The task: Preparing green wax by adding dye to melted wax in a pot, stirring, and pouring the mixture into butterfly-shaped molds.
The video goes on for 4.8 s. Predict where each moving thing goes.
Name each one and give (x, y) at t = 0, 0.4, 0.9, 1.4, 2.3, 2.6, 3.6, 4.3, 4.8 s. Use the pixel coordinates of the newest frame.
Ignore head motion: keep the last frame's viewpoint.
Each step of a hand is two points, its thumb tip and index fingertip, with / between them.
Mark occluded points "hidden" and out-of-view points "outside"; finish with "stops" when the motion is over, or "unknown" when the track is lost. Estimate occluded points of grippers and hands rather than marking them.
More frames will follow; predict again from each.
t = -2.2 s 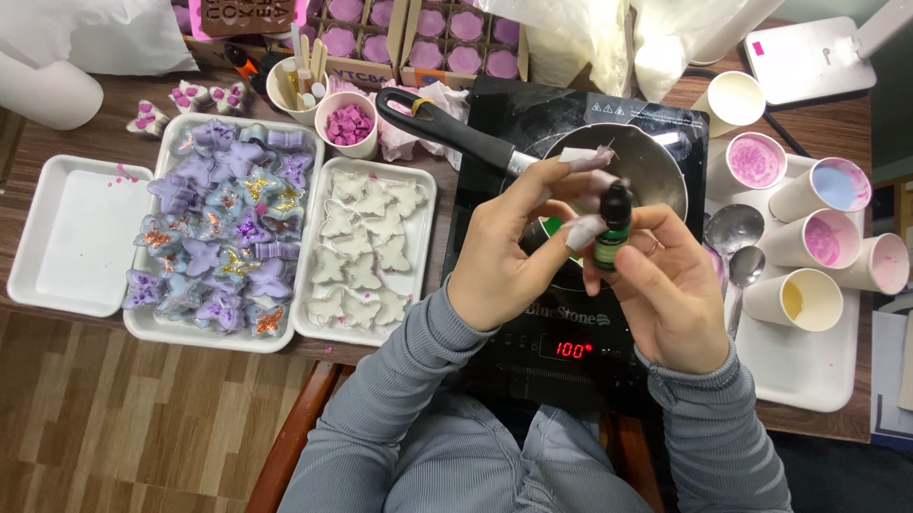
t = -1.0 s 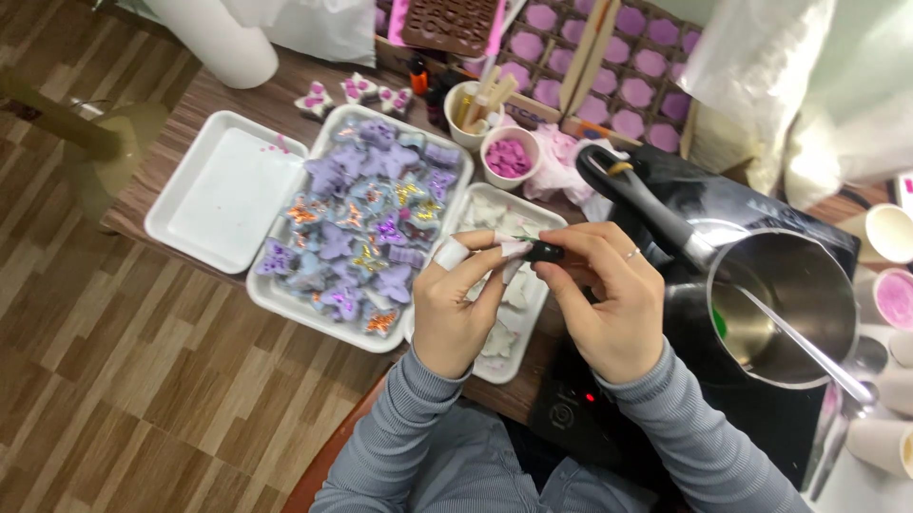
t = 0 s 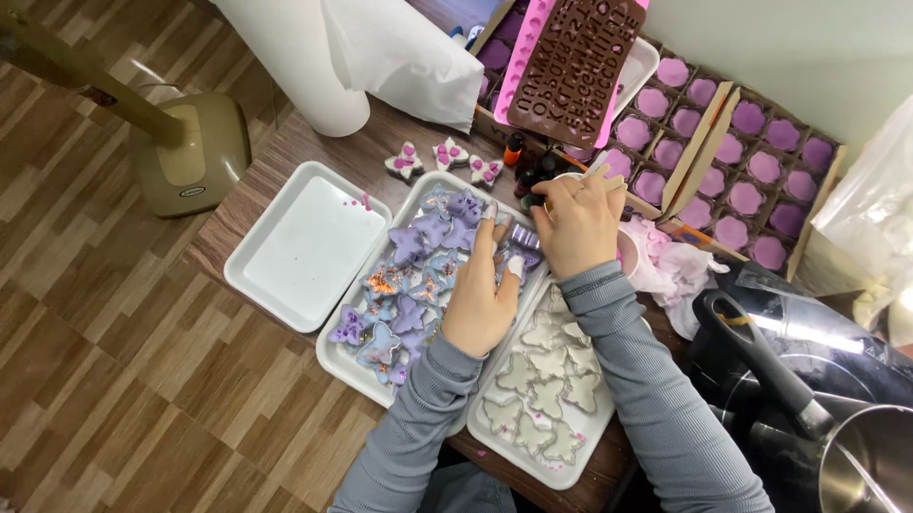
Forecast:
steel saucepan with black handle: (862, 459) (862, 459) (862, 459) (862, 459) (862, 459) (862, 459) outside stops
long metal stirring spoon: (870, 482) (870, 482) (870, 482) (870, 482) (870, 482) (870, 482) outside outside outside
small pink-stained tissue: (515, 265) (512, 263) (516, 268) (595, 318) outside (792, 496) (736, 440) (735, 440) (743, 443)
left hand: (510, 267)/(488, 213) (507, 264)/(492, 210) (508, 270)/(510, 226) (587, 331)/(595, 296) outside (774, 504)/(810, 488) (702, 468)/(742, 438) (707, 467)/(736, 439) (708, 471)/(746, 443)
right hand: (534, 209)/(538, 191) (533, 204)/(531, 196) (525, 217)/(523, 205) (609, 294)/(604, 273) outside outside outside outside outside

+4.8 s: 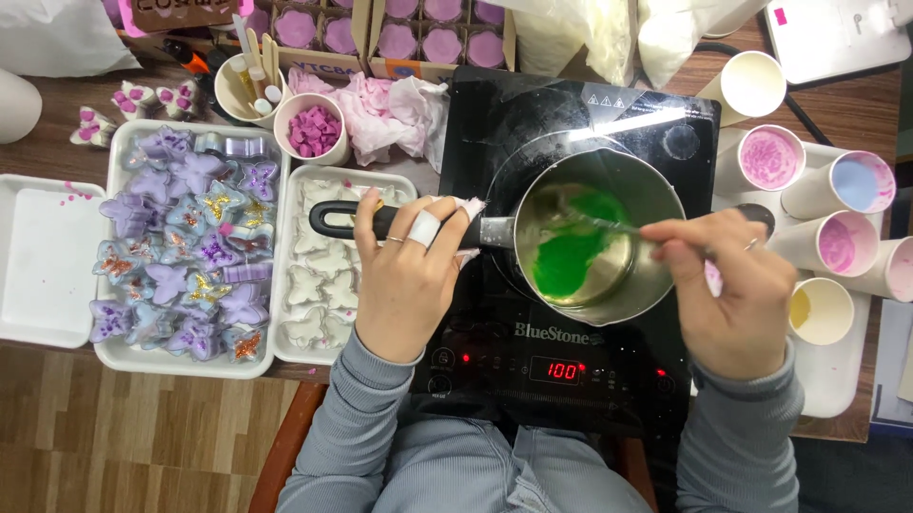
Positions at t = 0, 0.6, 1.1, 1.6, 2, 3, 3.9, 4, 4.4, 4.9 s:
long metal stirring spoon: (625, 229) (645, 225) (672, 248) (644, 282) (625, 294) (636, 288) (602, 243) (588, 280) (642, 232) (625, 262)
right hand: (670, 236)/(657, 236) (676, 234)/(672, 223) (711, 251)/(705, 246) (691, 288)/(687, 283) (667, 310)/(665, 303) (687, 288)/(685, 288) (637, 270)/(635, 259) (627, 309)/(624, 292) (677, 246)/(673, 241) (656, 284)/(656, 281)

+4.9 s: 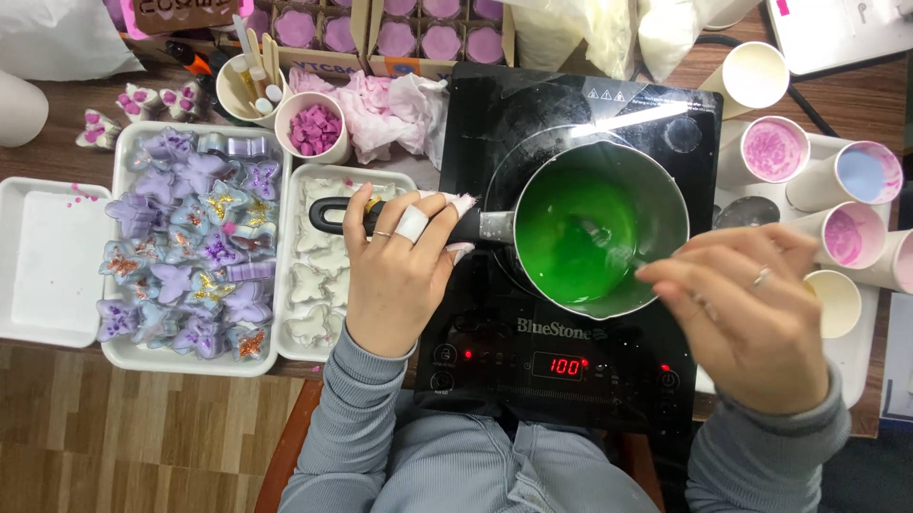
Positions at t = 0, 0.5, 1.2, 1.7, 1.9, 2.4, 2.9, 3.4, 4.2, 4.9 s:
long metal stirring spoon: (625, 255) (612, 296) (597, 258) (615, 274) (659, 253) (662, 233) (652, 243) (655, 275) (642, 267) (667, 266)
right hand: (654, 276)/(654, 273) (654, 317)/(656, 312) (639, 281)/(636, 270) (667, 283)/(665, 282) (712, 257)/(709, 265) (710, 236)/(702, 239) (708, 237)/(696, 246) (713, 251)/(704, 259) (703, 250)/(693, 258) (730, 248)/(722, 264)

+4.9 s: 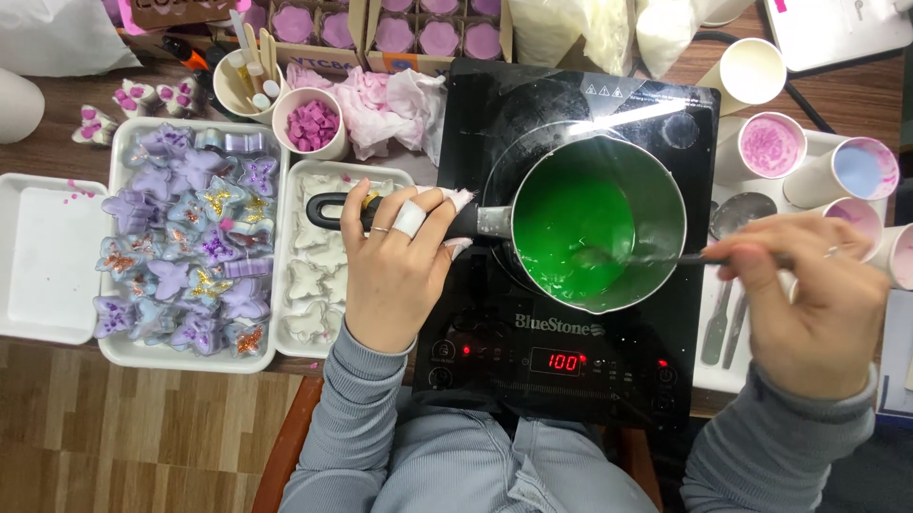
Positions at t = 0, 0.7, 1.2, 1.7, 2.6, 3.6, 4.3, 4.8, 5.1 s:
long metal stirring spoon: (665, 259) (670, 269) (602, 291) (628, 289) (612, 266) (623, 262) (625, 265) (630, 228) (605, 293)
right hand: (728, 241)/(720, 257) (727, 253)/(720, 272) (633, 302)/(631, 293) (668, 299)/(670, 299) (647, 297)/(647, 286) (637, 298)/(645, 288) (639, 297)/(650, 295) (645, 259)/(651, 253) (628, 306)/(633, 296)

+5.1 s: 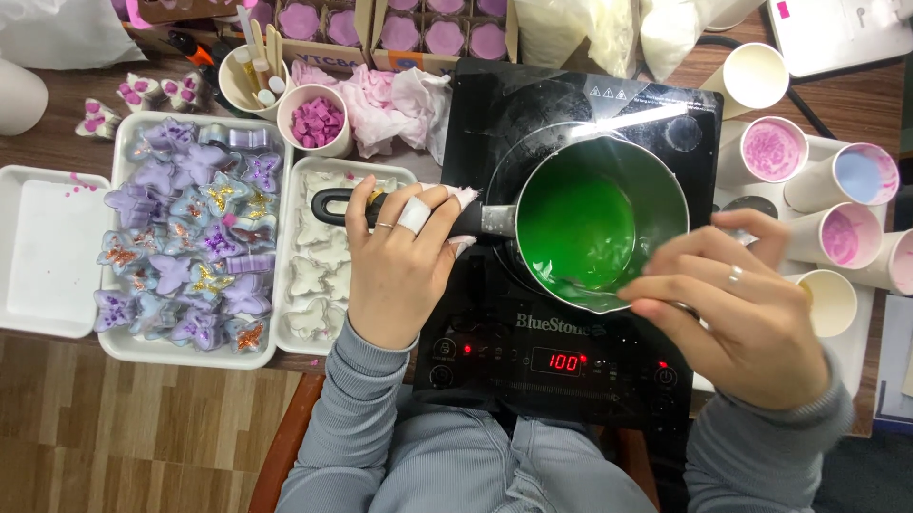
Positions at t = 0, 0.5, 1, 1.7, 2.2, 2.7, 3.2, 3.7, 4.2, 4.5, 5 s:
long metal stirring spoon: (605, 292) (649, 241) (601, 211) (596, 217) (588, 279) (638, 256) (600, 215) (576, 273) (632, 279) (571, 243) (608, 297)
right hand: (628, 304)/(632, 295) (667, 247)/(678, 249) (622, 228)/(624, 225) (617, 242)/(618, 236) (622, 272)/(622, 274) (653, 255)/(670, 263) (610, 243)/(620, 238) (602, 285)/(599, 282) (650, 277)/(660, 282) (597, 272)/(599, 256) (629, 302)/(639, 296)

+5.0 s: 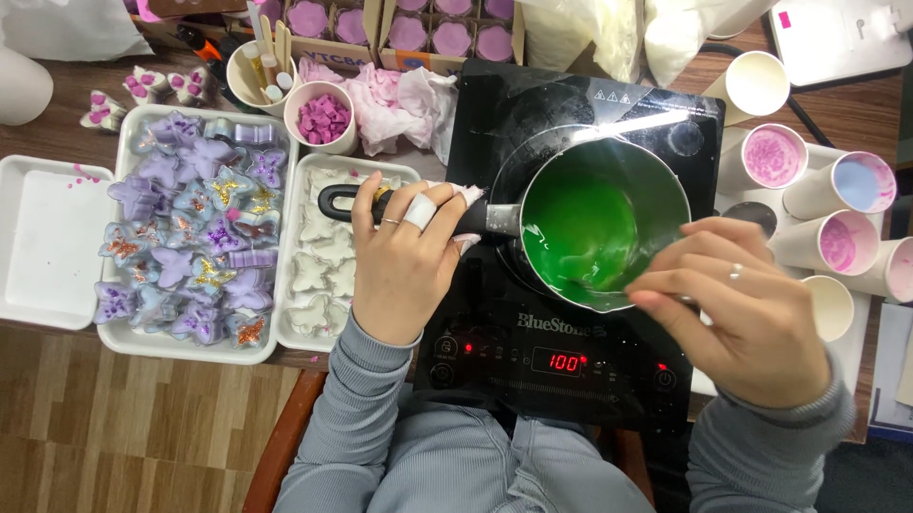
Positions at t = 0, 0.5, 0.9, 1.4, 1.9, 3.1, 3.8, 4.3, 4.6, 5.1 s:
long metal stirring spoon: (611, 294) (641, 237) (581, 274) (638, 252) (602, 215) (584, 256) (624, 253) (602, 286) (645, 256) (625, 217)
right hand: (631, 298)/(641, 293) (654, 242)/(669, 247) (615, 287)/(615, 278) (648, 256)/(668, 264) (618, 244)/(623, 237) (613, 263)/(614, 263) (647, 265)/(653, 268) (632, 299)/(637, 294) (666, 259)/(674, 267) (642, 234)/(647, 237)

